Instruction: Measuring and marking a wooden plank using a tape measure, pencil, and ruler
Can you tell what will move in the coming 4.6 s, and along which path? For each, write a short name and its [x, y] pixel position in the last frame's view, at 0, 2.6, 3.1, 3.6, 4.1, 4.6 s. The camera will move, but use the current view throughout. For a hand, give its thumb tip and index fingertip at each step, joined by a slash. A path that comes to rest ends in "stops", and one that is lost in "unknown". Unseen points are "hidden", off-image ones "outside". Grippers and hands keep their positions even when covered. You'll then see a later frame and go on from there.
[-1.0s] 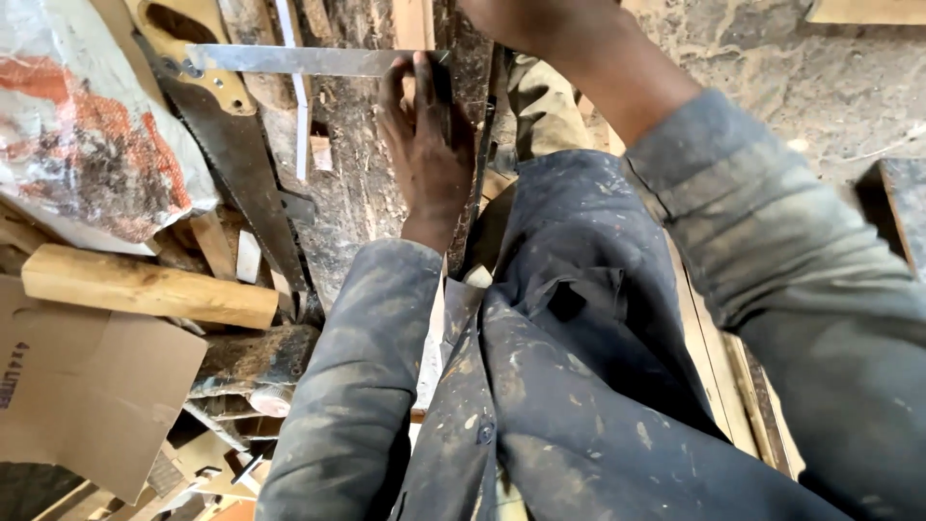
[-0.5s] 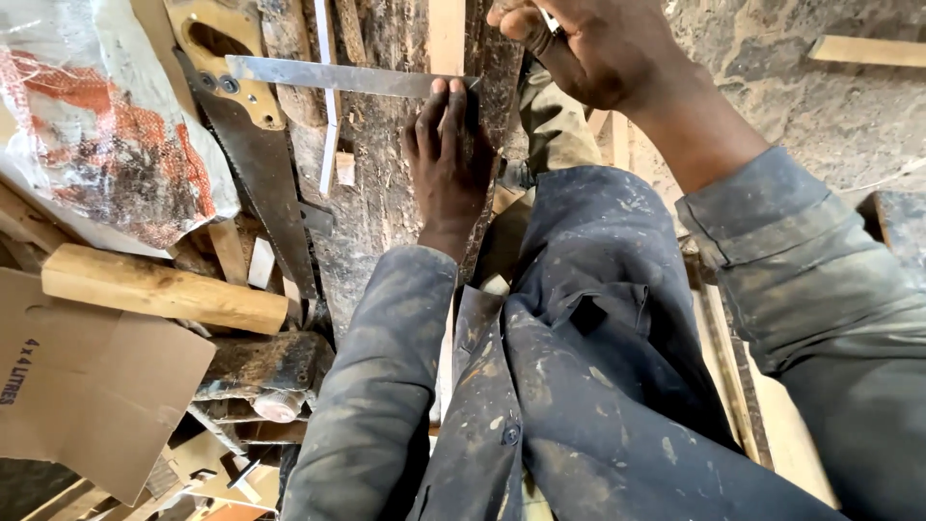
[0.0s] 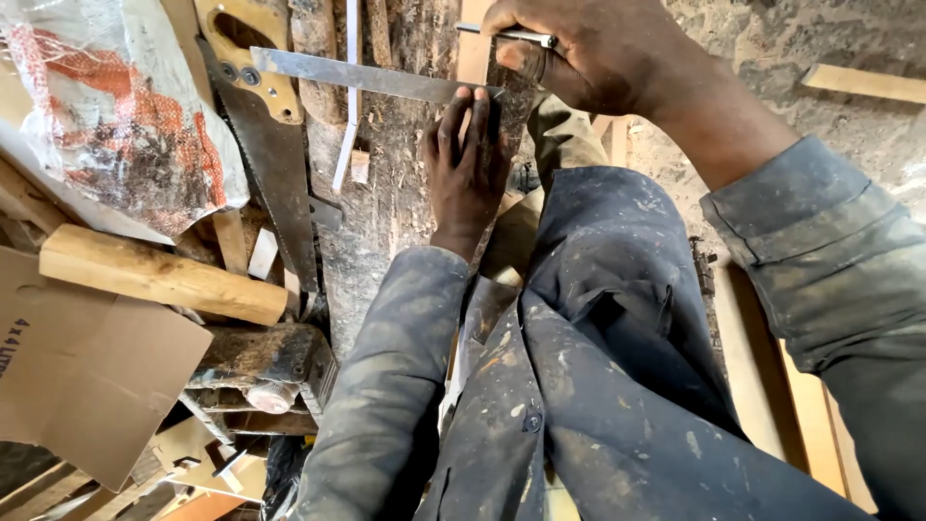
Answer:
metal try square: [388, 82] [173, 453] [180, 381] [223, 345] stops
hand saw with wooden handle: [271, 142] [271, 142] [271, 142] [271, 142] [311, 267] [366, 321]
left hand: [502, 133]/[485, 96] [315, 326]/[285, 325] [291, 257]/[275, 245] [318, 232]/[306, 239] [344, 339]/[372, 345] [423, 387]/[445, 403]

